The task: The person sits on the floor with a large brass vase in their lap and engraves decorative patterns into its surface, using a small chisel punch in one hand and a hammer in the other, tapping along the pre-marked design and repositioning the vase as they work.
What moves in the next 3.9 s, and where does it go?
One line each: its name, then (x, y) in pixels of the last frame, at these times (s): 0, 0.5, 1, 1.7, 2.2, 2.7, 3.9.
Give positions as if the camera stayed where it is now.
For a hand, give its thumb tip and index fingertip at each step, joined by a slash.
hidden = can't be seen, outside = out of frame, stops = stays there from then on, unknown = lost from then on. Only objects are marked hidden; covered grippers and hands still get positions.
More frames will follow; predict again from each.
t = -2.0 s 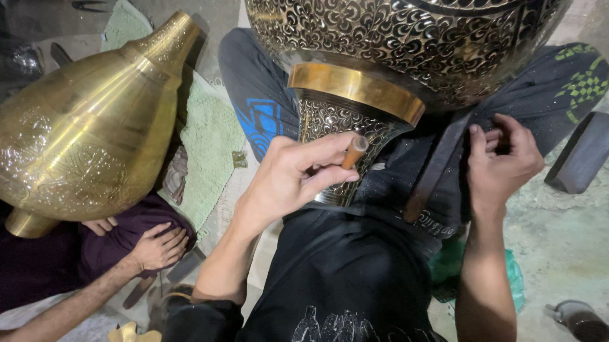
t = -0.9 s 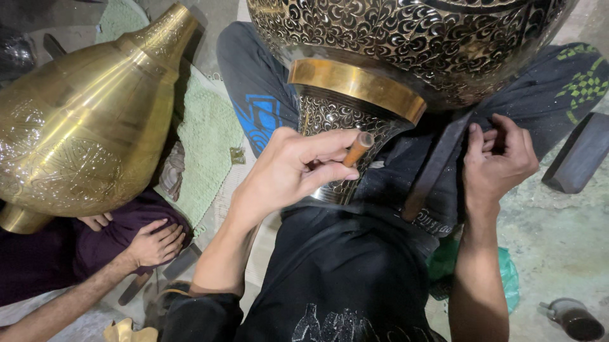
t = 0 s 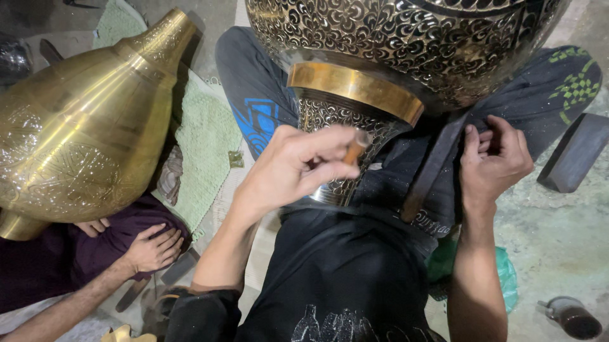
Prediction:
black engraved brass vase: (392, 51) (392, 51) (392, 51) (392, 51) outside outside outside
small chisel with orange handle: (354, 153) (354, 150) (360, 150) (364, 154) (365, 158) outside outside
flat dark wooden hammer stick: (432, 168) (432, 168) (432, 168) (552, 210) (435, 193) (449, 200) (449, 200)
left hand: (356, 168)/(361, 134) (357, 169)/(361, 130) (362, 171)/(368, 132) (360, 173)/(371, 132) (357, 181)/(380, 105) (361, 59)/outside outside
right hand: (473, 127)/(487, 120) (467, 138)/(484, 128) (458, 138)/(483, 125) (502, 206)/(536, 186) (413, 193)/(446, 161) outside outside

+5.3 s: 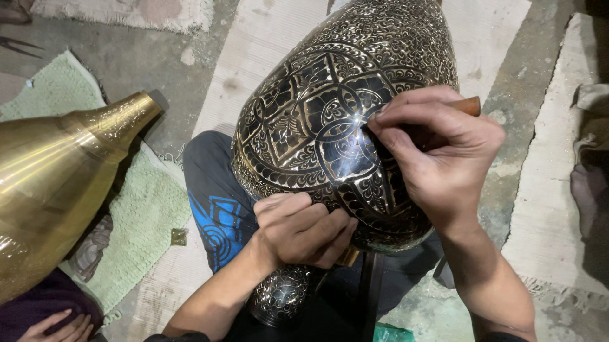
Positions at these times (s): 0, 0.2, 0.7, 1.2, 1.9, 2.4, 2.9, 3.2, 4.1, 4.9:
small chisel with orange handle: (426, 113) (426, 109) (425, 113) (424, 112) (425, 115) (425, 117) (429, 123) (428, 124) (416, 84) (419, 85)
right hand: (380, 121)/(381, 118) (382, 122)/(384, 114) (382, 123)/(383, 122) (383, 124)/(383, 125) (387, 132)/(385, 130) (389, 138)/(387, 136) (394, 143)/(390, 141) (397, 148)/(392, 146) (377, 117)/(382, 100) (381, 117)/(385, 107)

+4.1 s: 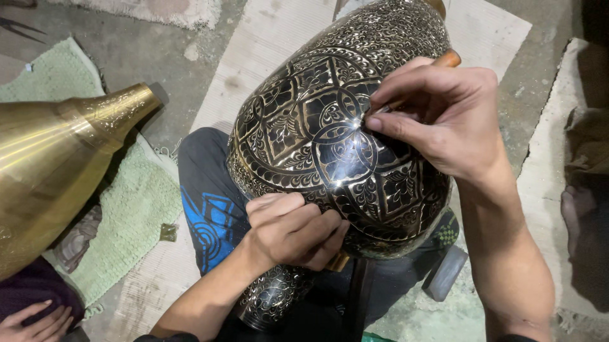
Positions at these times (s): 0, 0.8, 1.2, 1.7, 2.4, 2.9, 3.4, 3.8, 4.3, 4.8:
black engraved brass vase: (340, 136) (341, 136) (341, 136) (340, 136) (336, 135) (331, 133) (328, 128) (324, 126) (319, 123) (303, 119)
small chisel with orange handle: (411, 89) (414, 91) (421, 98) (428, 111) (436, 129) (436, 143) (435, 161) (436, 167) (432, 170) (368, 141)
left hand: (343, 214)/(335, 216) (344, 213)/(335, 217) (344, 215)/(335, 219) (342, 214)/(333, 220) (340, 215)/(330, 220) (340, 217)/(329, 221) (339, 222)/(326, 223) (336, 222)/(325, 223) (335, 225)/(323, 225) (327, 247)/(312, 238)
right hand: (372, 119)/(378, 102) (375, 119)/(380, 110) (379, 125)/(386, 116) (382, 131)/(390, 122) (390, 146)/(394, 137) (390, 153)/(399, 151) (390, 163)/(398, 160) (396, 164)/(398, 166) (385, 163)/(394, 166) (334, 141)/(338, 126)

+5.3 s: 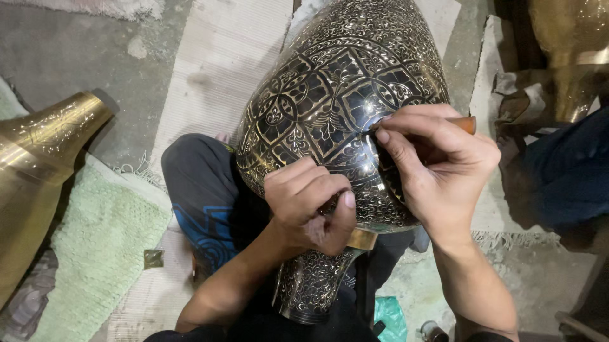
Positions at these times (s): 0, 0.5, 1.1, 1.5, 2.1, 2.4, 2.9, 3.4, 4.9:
black engraved brass vase: (343, 122) (343, 126) (345, 129) (348, 129) (353, 130) (353, 130) (354, 131) (357, 131) (367, 116)
small chisel with orange handle: (422, 127) (421, 128) (423, 131) (423, 134) (426, 137) (428, 142) (432, 144) (433, 146) (454, 185)
right hand: (385, 132)/(389, 128) (386, 136)/(389, 130) (394, 144)/(393, 135) (393, 143)/(390, 137) (397, 147)/(396, 139) (399, 153)/(396, 144) (401, 158)/(400, 151) (406, 163)/(403, 156) (423, 165)/(438, 165)

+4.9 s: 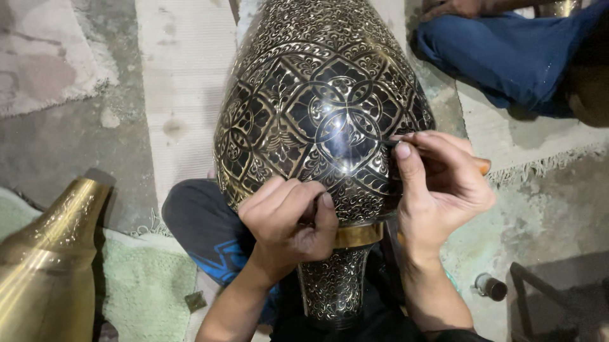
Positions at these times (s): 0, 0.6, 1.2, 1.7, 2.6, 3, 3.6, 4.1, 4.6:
small chisel with orange handle: (438, 154) (437, 157) (432, 168) (429, 170) (427, 174) (424, 176) (417, 182) (414, 187) (409, 190)
right hand: (400, 144)/(414, 139) (396, 149)/(405, 152) (391, 152)/(399, 162) (388, 154)/(396, 163) (386, 157)/(395, 167) (385, 159)/(394, 168) (378, 168)/(387, 175) (375, 171)/(384, 178) (370, 174)/(380, 181)

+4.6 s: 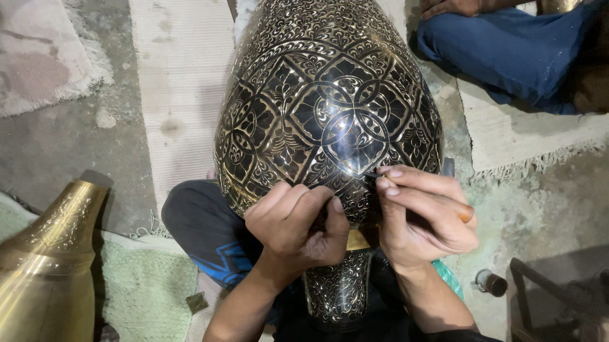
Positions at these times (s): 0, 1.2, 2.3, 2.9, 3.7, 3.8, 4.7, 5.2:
small chisel with orange handle: (422, 195) (471, 120) (459, 124) (433, 116) (433, 126) (434, 127) (433, 136) (432, 146)
left hand: (332, 193)/(328, 196) (190, 123)/(193, 117) (205, 117)/(218, 100) (305, 157)/(287, 116) (305, 158)/(289, 115) unknown
right hand: (381, 179)/(391, 186) (459, 124)/(479, 115) (433, 128)/(449, 120) (389, 121)/(402, 116) (386, 124)/(396, 129) (388, 125)/(398, 130) (388, 134)/(396, 137) (383, 140)/(392, 146)

